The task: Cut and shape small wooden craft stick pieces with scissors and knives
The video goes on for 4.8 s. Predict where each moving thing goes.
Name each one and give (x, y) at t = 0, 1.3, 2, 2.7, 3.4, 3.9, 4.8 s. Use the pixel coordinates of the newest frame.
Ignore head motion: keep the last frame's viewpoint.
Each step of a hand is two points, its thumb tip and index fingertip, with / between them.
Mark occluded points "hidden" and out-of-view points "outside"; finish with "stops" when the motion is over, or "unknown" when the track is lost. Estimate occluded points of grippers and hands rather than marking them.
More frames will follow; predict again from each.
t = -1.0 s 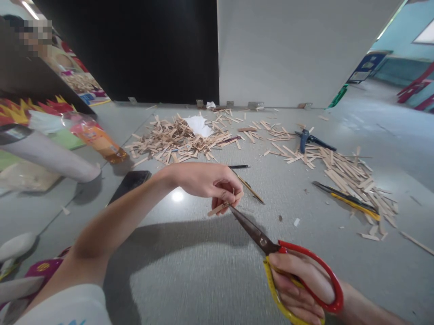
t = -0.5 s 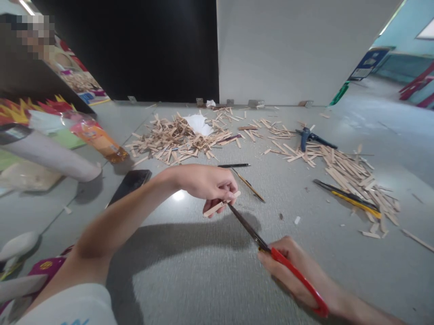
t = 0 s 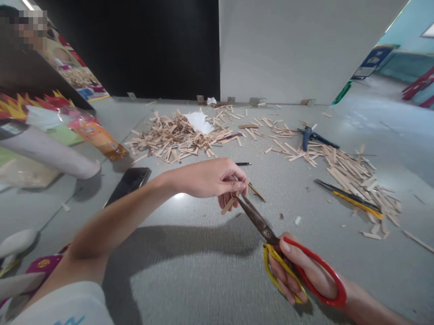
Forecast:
scissors with red and yellow handles: (277, 243) (272, 237) (280, 227) (289, 249) (288, 249) (288, 247) (284, 241)
small wooden craft stick piece: (231, 202) (232, 201) (239, 182) (257, 181) (255, 180) (255, 174) (252, 177)
left hand: (254, 195)/(241, 203) (251, 196)/(241, 202) (242, 171)/(248, 174) (255, 181)/(272, 179) (252, 181)/(269, 165) (257, 192)/(271, 157) (245, 189)/(271, 164)
right hand: (274, 237)/(279, 279) (266, 229)/(281, 270) (280, 219)/(270, 255) (293, 256)/(285, 289) (284, 247)/(292, 285) (287, 252)/(286, 275) (273, 237)/(290, 281)

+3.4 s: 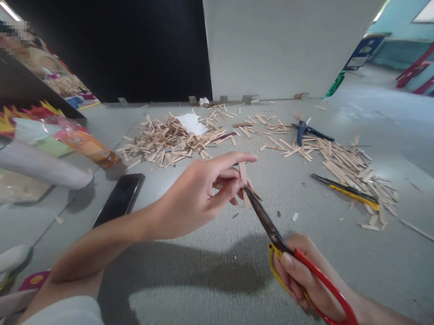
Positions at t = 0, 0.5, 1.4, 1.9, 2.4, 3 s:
scissors with red and yellow handles: (283, 248) (283, 247) (279, 240) stops
left hand: (241, 183)/(259, 164) (248, 193)/(260, 156) (237, 189)/(262, 163) (244, 189)/(256, 163) (236, 190)/(258, 168) (234, 196)/(261, 170)
right hand: (277, 249)/(289, 285) (280, 253)/(283, 275) (267, 238)/(287, 280) (286, 240)/(283, 276) (272, 239)/(289, 282) (283, 240)/(279, 274)

